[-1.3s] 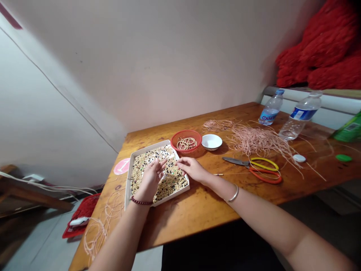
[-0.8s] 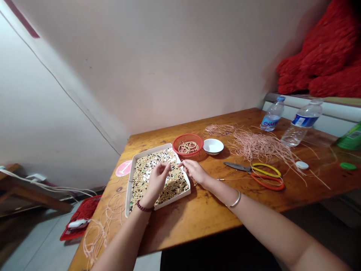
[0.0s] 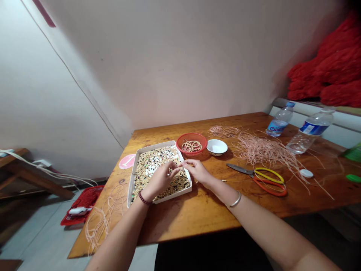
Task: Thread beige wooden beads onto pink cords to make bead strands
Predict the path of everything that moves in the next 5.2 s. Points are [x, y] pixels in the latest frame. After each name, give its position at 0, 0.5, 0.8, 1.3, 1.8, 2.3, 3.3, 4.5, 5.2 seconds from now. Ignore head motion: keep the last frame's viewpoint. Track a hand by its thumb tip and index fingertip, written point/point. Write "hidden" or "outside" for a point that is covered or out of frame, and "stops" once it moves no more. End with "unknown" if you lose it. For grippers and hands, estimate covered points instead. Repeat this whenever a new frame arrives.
pink cord strung with beige beads: [197, 181] [197, 182] [197, 182] [197, 183] [219, 181] [218, 181] [220, 181] [216, 181] [216, 181]
left hand: [179, 169]/[177, 170] [181, 183]/[179, 181] [182, 189]/[182, 182] [183, 185]/[183, 185] [181, 175]/[180, 174] [181, 175]/[183, 173] [180, 173]/[184, 172] stops
right hand: [182, 163]/[178, 167] [182, 163]/[180, 162] [183, 164]/[181, 166] [185, 164]/[184, 168] [182, 165]/[192, 174] stops

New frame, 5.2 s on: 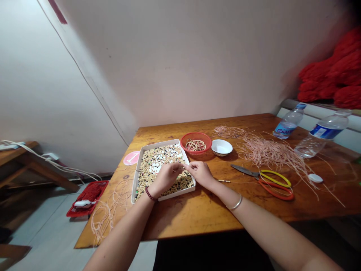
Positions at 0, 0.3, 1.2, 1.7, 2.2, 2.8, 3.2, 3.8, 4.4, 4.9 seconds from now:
pink cord strung with beige beads: [221, 181] [220, 181] [218, 180] [218, 180] [220, 180] [201, 183] [223, 181] [219, 181] [218, 179] [223, 181]
left hand: [183, 170]/[187, 168] [183, 170]/[187, 168] [183, 171]/[184, 175] [183, 172]/[185, 174] [186, 170]/[186, 165] [184, 168]/[182, 166] [184, 166]/[182, 166] [184, 167]/[180, 166] [183, 168]/[180, 169] [184, 168]/[179, 170]
right hand: [184, 166]/[193, 174] [185, 166]/[192, 174] [184, 167]/[191, 176] [184, 167]/[189, 175] [185, 161]/[190, 171] [186, 161]/[186, 167] [184, 163]/[188, 170] [184, 165]/[189, 171] [183, 166]/[184, 173] [185, 164]/[188, 169]

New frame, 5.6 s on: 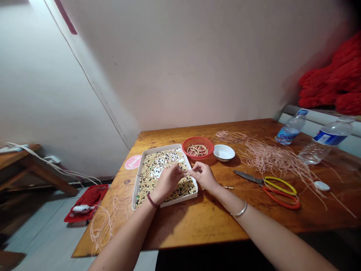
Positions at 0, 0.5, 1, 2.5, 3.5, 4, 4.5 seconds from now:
pink cord strung with beige beads: [226, 187] [223, 186] [224, 188] [204, 189] [226, 187] stops
left hand: [188, 173]/[180, 175] [188, 175]/[180, 177] [188, 175]/[180, 177] [183, 180]/[182, 174] [186, 176]/[183, 170] stops

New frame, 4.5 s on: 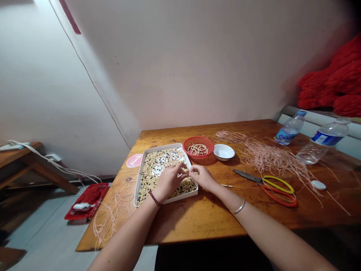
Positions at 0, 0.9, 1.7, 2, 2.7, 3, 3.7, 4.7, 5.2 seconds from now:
left hand: [187, 175]/[186, 169] [186, 172]/[184, 166] [187, 173]/[185, 169] [187, 173]/[185, 172] [190, 178]/[188, 174] [187, 176]/[184, 171] [185, 178]/[185, 178] stops
right hand: [188, 173]/[189, 176] [188, 169]/[195, 175] [187, 170]/[196, 176] [187, 169]/[195, 176] [188, 172]/[189, 179] [188, 171]/[189, 177] [188, 171]/[198, 176] [187, 172]/[194, 177] [189, 174]/[190, 176]

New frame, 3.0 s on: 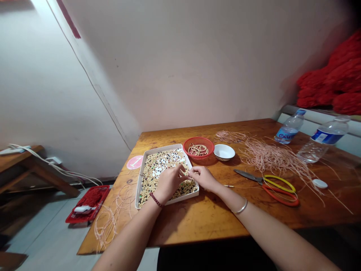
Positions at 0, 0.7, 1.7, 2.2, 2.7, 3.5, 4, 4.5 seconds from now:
pink cord strung with beige beads: [226, 185] [226, 186] [225, 185] [225, 185] [225, 185] [206, 189] [225, 185] [226, 185]
left hand: [188, 176]/[184, 172] [186, 178]/[186, 179] [186, 176]/[185, 177] [187, 176]/[187, 178] [186, 174]/[185, 174] [186, 171]/[185, 171] stops
right hand: [189, 172]/[190, 178] [189, 171]/[199, 176] [188, 173]/[195, 177] [190, 174]/[191, 176] [186, 170]/[191, 175] [189, 167]/[194, 173] [190, 166]/[191, 173] [188, 168]/[191, 174]

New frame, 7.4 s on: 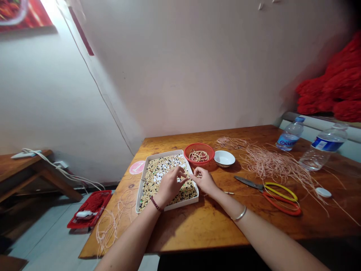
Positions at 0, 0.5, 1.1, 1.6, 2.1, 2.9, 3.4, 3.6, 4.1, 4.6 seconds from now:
pink cord strung with beige beads: [227, 193] [227, 192] [226, 192] [225, 192] [225, 192] [222, 191] [206, 190] [206, 191] [209, 194] [209, 195]
left hand: [187, 179]/[184, 175] [185, 176]/[183, 173] [188, 175]/[181, 170] [188, 174]/[183, 170] [188, 174]/[182, 170] [190, 175]/[185, 176] [185, 190]/[185, 188] [184, 185]/[185, 187] [188, 176]/[184, 175] [187, 177]/[183, 175]
right hand: [190, 175]/[195, 178] [190, 175]/[191, 178] [188, 176]/[192, 178] [188, 177]/[193, 179] [188, 177]/[193, 180] [188, 179]/[188, 176] [195, 171]/[194, 175] [192, 174]/[192, 177] stops

